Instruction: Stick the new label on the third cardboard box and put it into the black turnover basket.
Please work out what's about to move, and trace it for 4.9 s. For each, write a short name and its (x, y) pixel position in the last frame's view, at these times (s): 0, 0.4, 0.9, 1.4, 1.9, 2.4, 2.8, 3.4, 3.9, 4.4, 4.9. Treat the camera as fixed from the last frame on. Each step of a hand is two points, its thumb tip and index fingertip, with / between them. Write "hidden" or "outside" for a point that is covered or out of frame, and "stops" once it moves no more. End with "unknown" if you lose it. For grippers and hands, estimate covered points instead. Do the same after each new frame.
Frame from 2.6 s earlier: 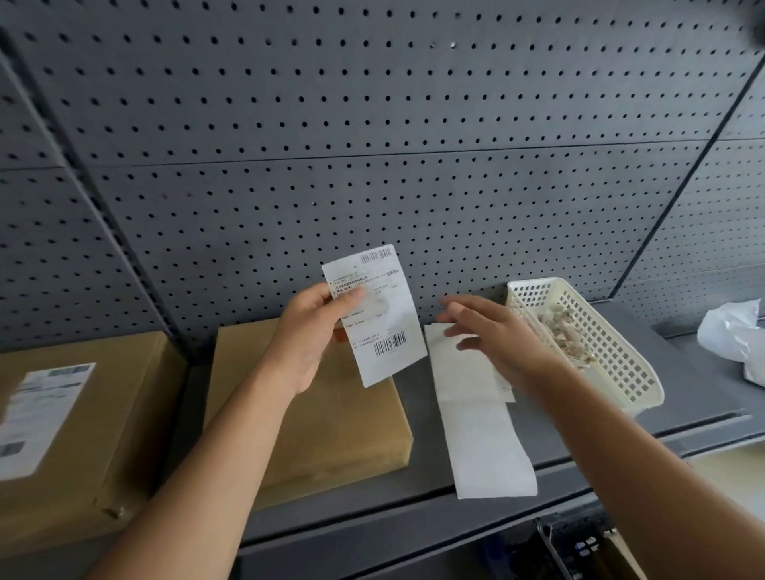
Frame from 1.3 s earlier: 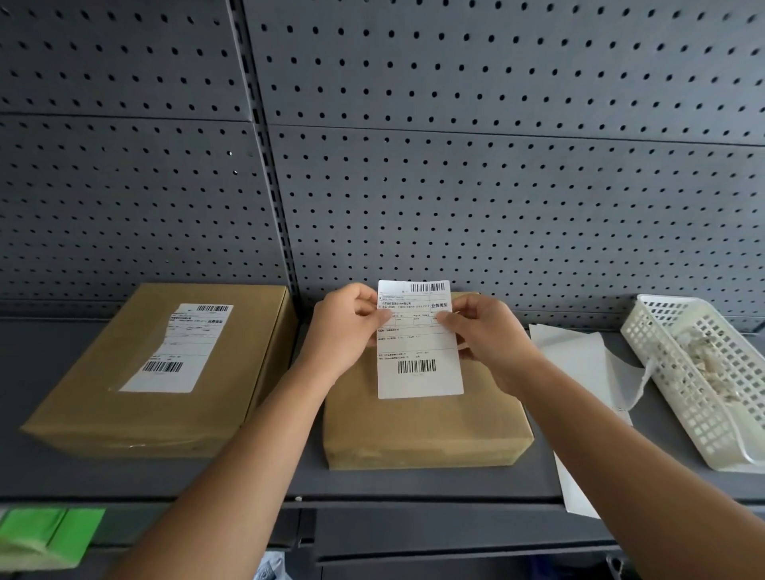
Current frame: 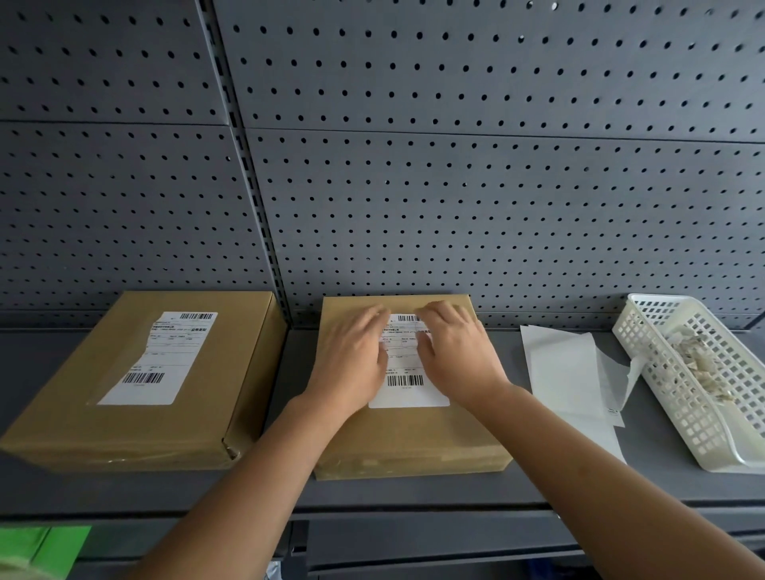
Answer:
white shipping label: (405, 358) (404, 357) (402, 358) (402, 358) (402, 358) (402, 358) (402, 358) (397, 358) (438, 333) outside outside
brown cardboard box: (406, 380) (406, 380) (406, 380) (406, 380) (406, 380) (406, 380) (406, 380) (399, 378) (436, 351) outside outside
left hand: (384, 341)/(387, 302) (391, 343)/(387, 307) (391, 347)/(384, 312) (380, 360)/(373, 323) (400, 415)/(396, 361) (349, 400)/(336, 352) (358, 380)/(294, 353) (362, 391)/(305, 356) (398, 371)/(344, 319) (762, 418)/(678, 324) outside
right hand: (423, 334)/(419, 315) (416, 340)/(412, 313) (419, 349)/(415, 318) (431, 366)/(430, 332) (403, 422)/(400, 373) (467, 416)/(470, 367) (471, 386)/(494, 358) (441, 392)/(481, 360) (503, 382)/(543, 342) outside outside

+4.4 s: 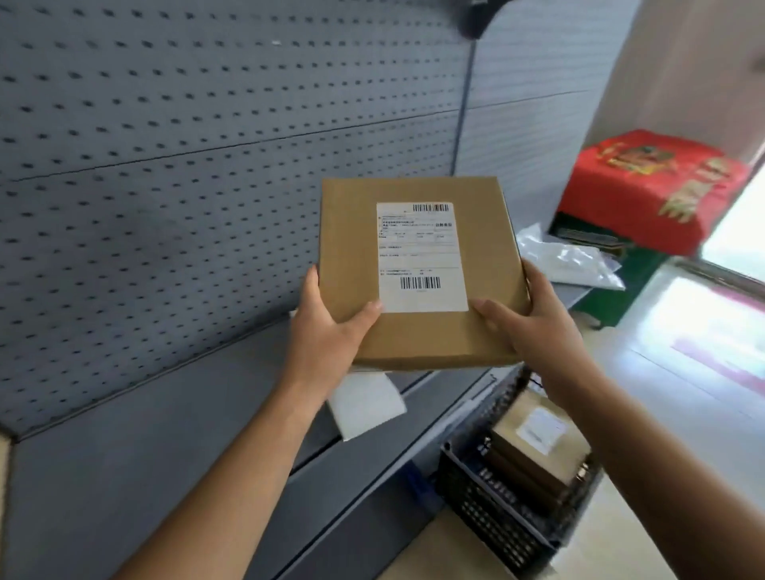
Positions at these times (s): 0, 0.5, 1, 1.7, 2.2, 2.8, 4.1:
white shipping label: (420, 256) (646, 288) (677, 335) (593, 392) (561, 420) (576, 400) hidden
brown cardboard box: (420, 270) (638, 303) (670, 347) (589, 399) (563, 425) (577, 404) hidden
left hand: (381, 300)/(334, 262) (598, 313)/(564, 279) (634, 349)/(594, 317) (567, 394)/(545, 372) (534, 423)/(519, 396) (567, 381)/(561, 370) (312, 223)/(299, 214)
right hand: (477, 295)/(516, 253) (700, 337)/(741, 313) (710, 377)/(758, 374) (611, 427)/(643, 432) (579, 455)/(603, 453) (608, 414)/(612, 406) (392, 228)/(385, 216)

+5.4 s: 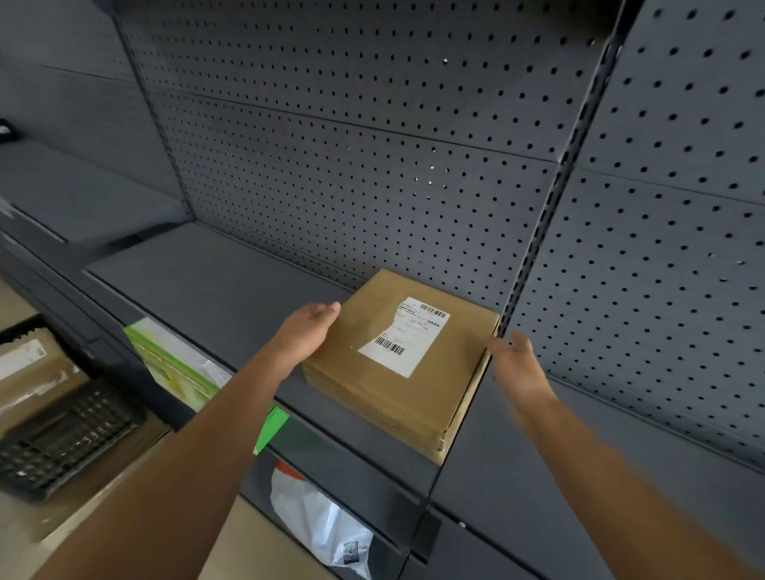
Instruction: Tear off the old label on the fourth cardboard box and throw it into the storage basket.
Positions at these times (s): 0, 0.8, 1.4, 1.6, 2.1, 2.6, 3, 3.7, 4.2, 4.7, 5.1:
brown cardboard box: (403, 356) (471, 373) (661, 463) (673, 490) (663, 492) (673, 494) stops
torn white shipping label: (408, 336) (484, 354) (683, 446) (694, 475) (679, 475) (681, 486) stops
left hand: (338, 301)/(332, 308) (419, 324)/(400, 333) (613, 401)/(574, 386) (631, 428)/(570, 399) (615, 419)/(599, 370) (625, 418)/(627, 389) (624, 418)/(624, 390) stops
right hand: (492, 335)/(508, 332) (554, 371)/(561, 362) outside outside outside (671, 413)/(644, 406) (668, 404)/(642, 405) (667, 401)/(644, 404) (664, 403)/(641, 395) (649, 398)/(643, 399) (651, 398)/(638, 396)

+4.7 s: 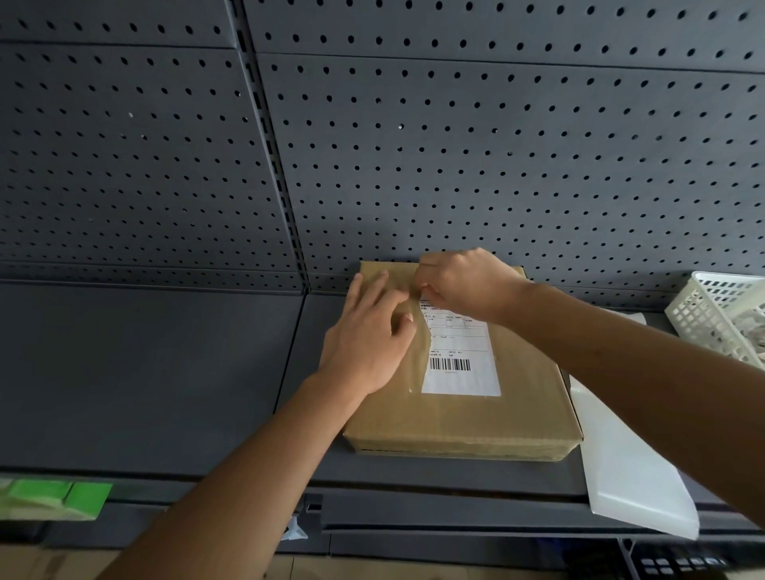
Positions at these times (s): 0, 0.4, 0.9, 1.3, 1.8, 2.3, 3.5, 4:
right hand: (428, 283)/(426, 286) (429, 283)/(422, 284) (442, 288)/(439, 287) (450, 298)/(438, 296) (470, 296)/(454, 290) (468, 296)/(459, 302) (496, 351)/(499, 331) (489, 380)/(478, 375)

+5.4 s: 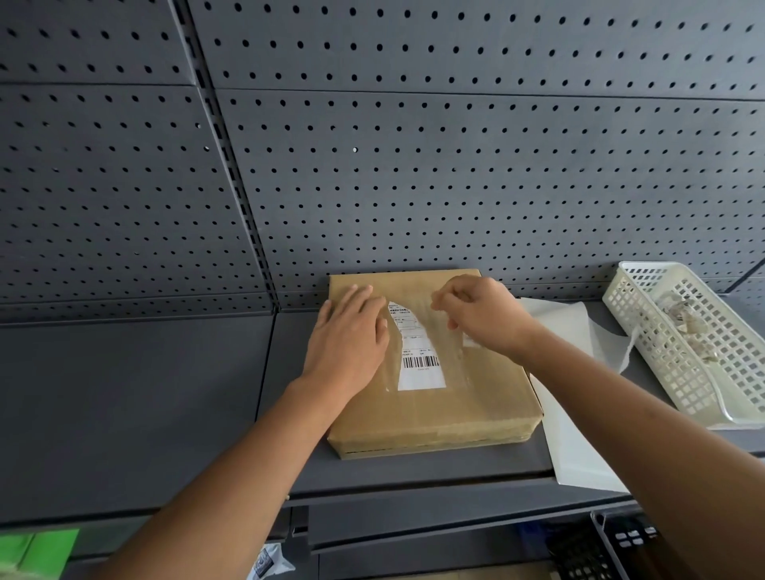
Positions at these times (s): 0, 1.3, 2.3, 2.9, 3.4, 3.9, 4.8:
left hand: (382, 316)/(382, 293) (379, 316)/(380, 311) stops
right hand: (440, 298)/(437, 312) (403, 293)/(389, 302) (406, 291)/(396, 301) (404, 299)/(393, 304) (403, 304)/(403, 301) (399, 301)/(397, 303) (444, 341)/(442, 341)

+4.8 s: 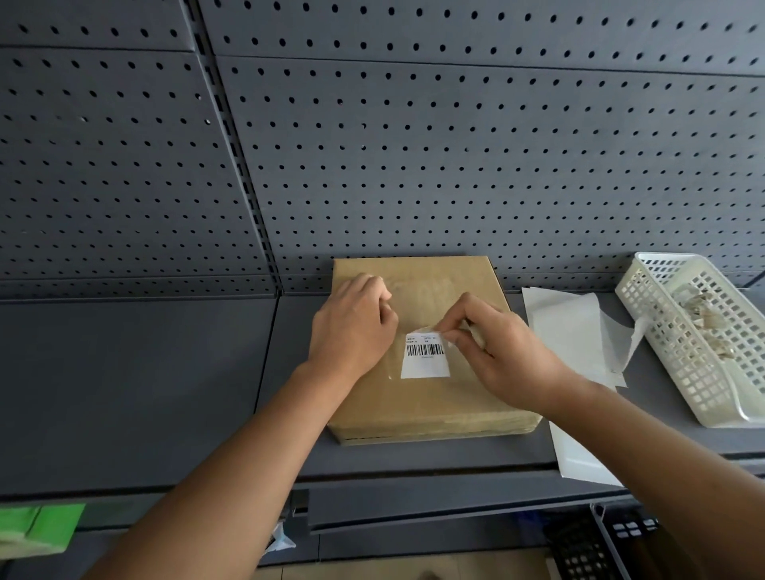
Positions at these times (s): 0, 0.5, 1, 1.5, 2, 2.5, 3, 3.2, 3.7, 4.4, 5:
torn white shipping label: (427, 350) (430, 344) (461, 362) (471, 367) (488, 289) (515, 298) (752, 291) outside (701, 304) (729, 309) (758, 317)
left hand: (382, 299)/(385, 295) (383, 301)/(385, 298) (382, 305)/(383, 301) (382, 305)/(382, 301) (384, 302)/(386, 300) (435, 310)/(448, 299) (557, 332)/(571, 325) (595, 342)/(606, 333) (622, 348)/(624, 340) (605, 344)/(610, 337) (606, 381)/(602, 378)
right hand: (451, 329)/(449, 329) (436, 330)/(429, 309) (465, 358)/(462, 341) (478, 350)/(470, 339) (466, 310)/(466, 275) (481, 313)/(484, 281) (734, 290)/(738, 285) outside (696, 322)/(689, 324) (737, 304)/(716, 297) (612, 472)/(592, 437)

